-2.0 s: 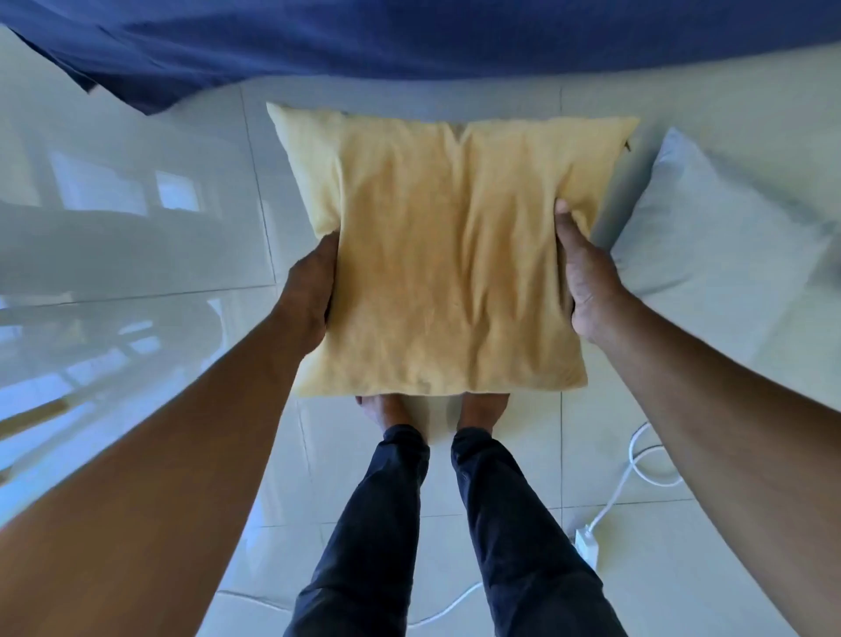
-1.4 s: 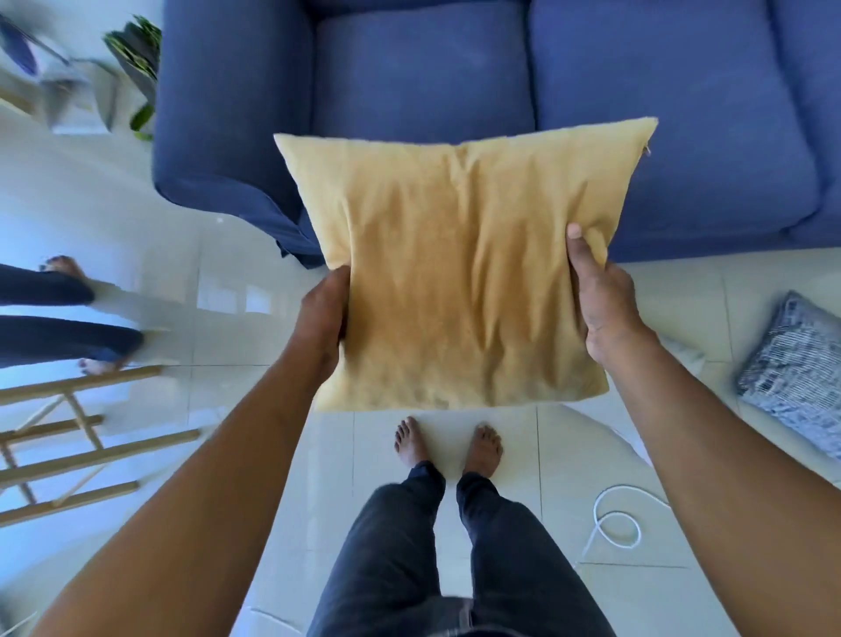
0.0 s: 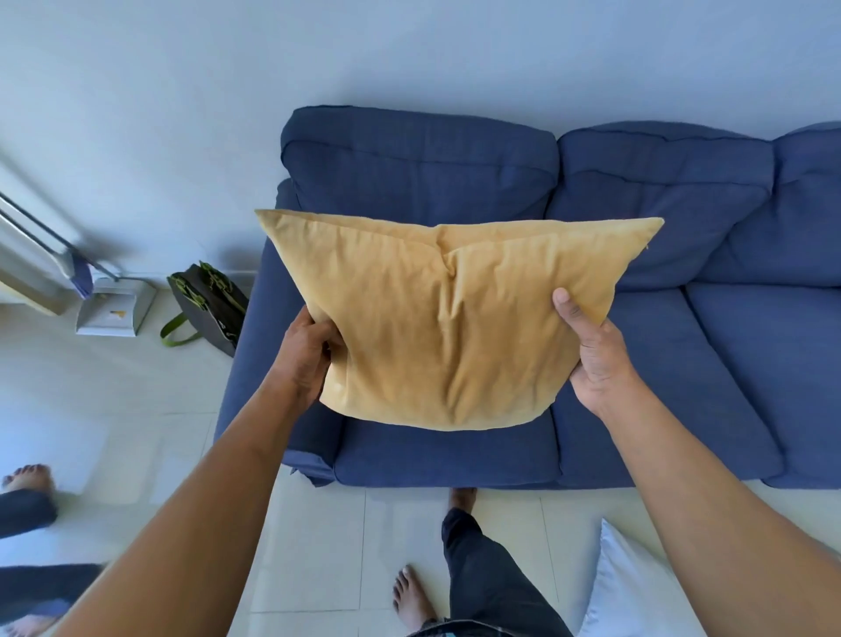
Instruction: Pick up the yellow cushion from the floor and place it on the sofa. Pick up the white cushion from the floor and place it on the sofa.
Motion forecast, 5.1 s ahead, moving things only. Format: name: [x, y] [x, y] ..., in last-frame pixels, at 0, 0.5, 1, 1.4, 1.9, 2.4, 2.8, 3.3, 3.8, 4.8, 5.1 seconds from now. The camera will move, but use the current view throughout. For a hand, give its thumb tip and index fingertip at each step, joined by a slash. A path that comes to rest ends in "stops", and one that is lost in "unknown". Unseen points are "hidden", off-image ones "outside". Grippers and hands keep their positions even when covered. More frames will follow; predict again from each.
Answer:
yellow cushion: [452, 322] [448, 312] [443, 280] [440, 286] [439, 280] [438, 281] [429, 282] stops
left hand: [337, 347]/[350, 313] [373, 285]/[377, 269] [375, 254]/[377, 240] [378, 244]/[383, 237] [354, 193]/[357, 196] [343, 199]/[344, 207] [398, 216]/[397, 226] [492, 270]/[479, 247] [643, 404]/[639, 356] outside outside/[837, 610]
right hand: [556, 295]/[553, 290] [531, 246]/[531, 253] [502, 222]/[507, 225] [491, 227]/[500, 232] [511, 200]/[515, 202] [514, 198]/[520, 209] [524, 224]/[531, 231] [562, 285]/[592, 279] [718, 453]/[782, 459] outside outside

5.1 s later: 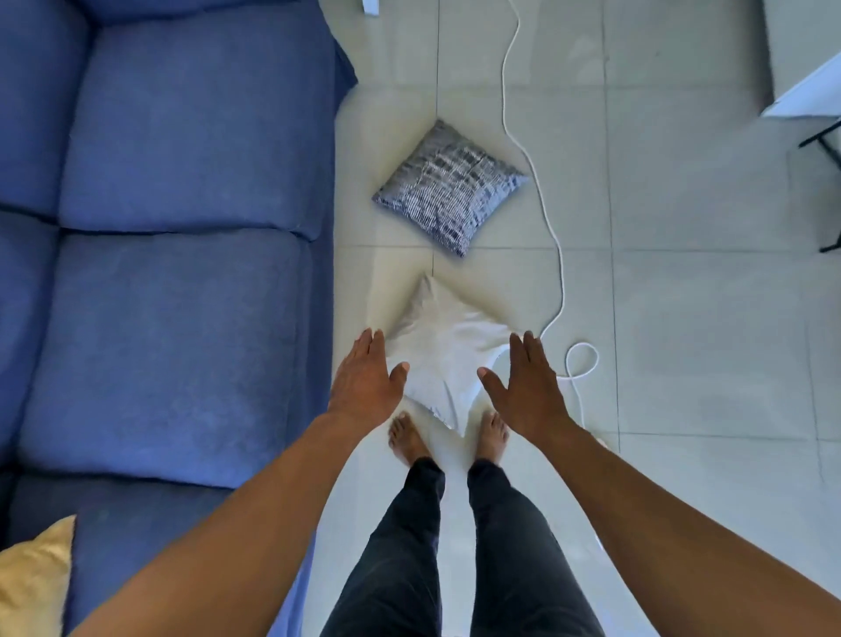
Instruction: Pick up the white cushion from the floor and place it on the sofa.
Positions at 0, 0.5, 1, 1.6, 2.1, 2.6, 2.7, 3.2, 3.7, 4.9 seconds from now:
white cushion: [444, 349] [444, 349] [444, 343] [437, 305] [372, 251] [228, 234] [192, 234] [83, 275] [45, 327] [11, 337]
left hand: [402, 358]/[375, 327] [416, 332]/[400, 326] [395, 384]/[386, 379] [384, 305]/[388, 304] [268, 266]/[277, 264] [67, 265]/[86, 276] [24, 270]/[45, 281] outside outside outside
right hand: [483, 367]/[516, 335] [468, 357]/[490, 341] [467, 336]/[479, 349] [464, 278]/[482, 283] [400, 203]/[424, 191] [171, 164]/[203, 146] [114, 161]/[146, 142] outside outside outside

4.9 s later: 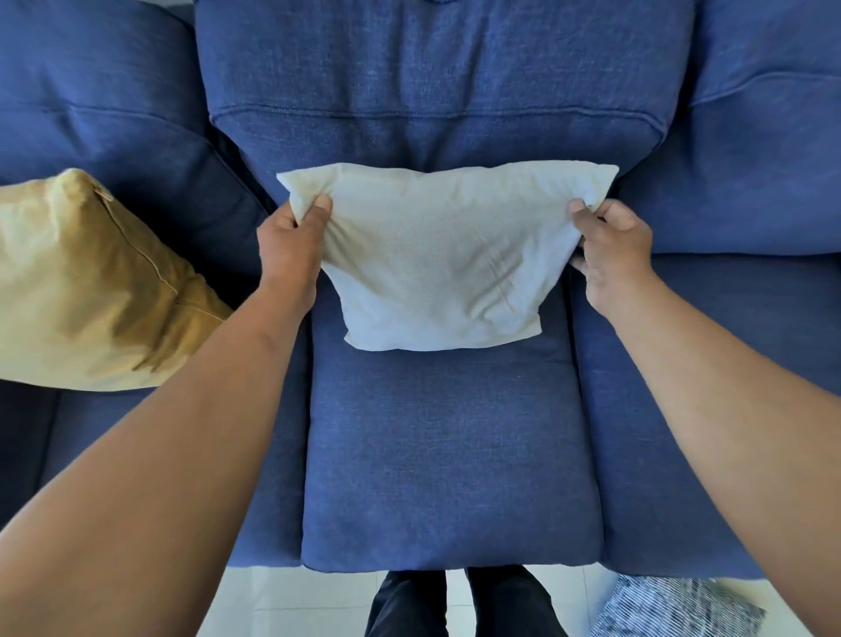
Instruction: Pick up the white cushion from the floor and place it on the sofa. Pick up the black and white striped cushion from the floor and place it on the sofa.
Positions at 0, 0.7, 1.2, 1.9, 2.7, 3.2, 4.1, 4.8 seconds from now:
black and white striped cushion: [670, 611] [670, 611] [670, 611] [670, 611] [670, 611] [670, 611] [657, 610] outside
left hand: [326, 204]/[335, 208] [334, 296]/[350, 324] [549, 428]/[517, 367] outside outside outside/[726, 628] [585, 557]/[583, 545] outside
right hand: [567, 207]/[573, 220] [573, 261]/[577, 251] [653, 441]/[682, 404] outside outside outside outside outside

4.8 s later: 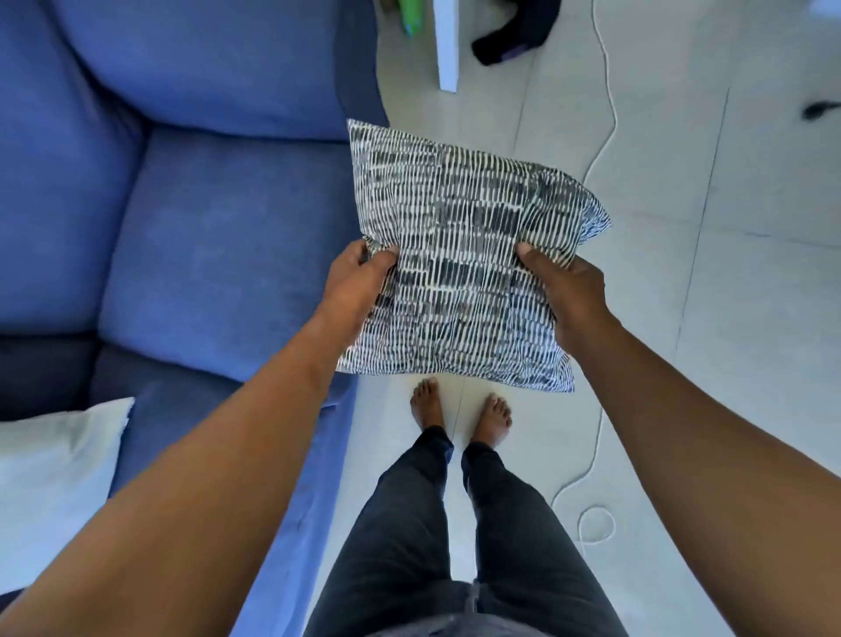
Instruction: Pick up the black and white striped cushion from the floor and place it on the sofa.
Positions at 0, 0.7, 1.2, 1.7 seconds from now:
black and white striped cushion: [463, 260] [241, 196] [93, 205] [74, 207]
left hand: [391, 249]/[392, 250] [125, 233]/[139, 235] outside/[20, 267] [16, 255]/[15, 262]
right hand: [517, 246]/[525, 247] [247, 131]/[260, 126] [44, 121]/[43, 108] [22, 125]/[27, 117]

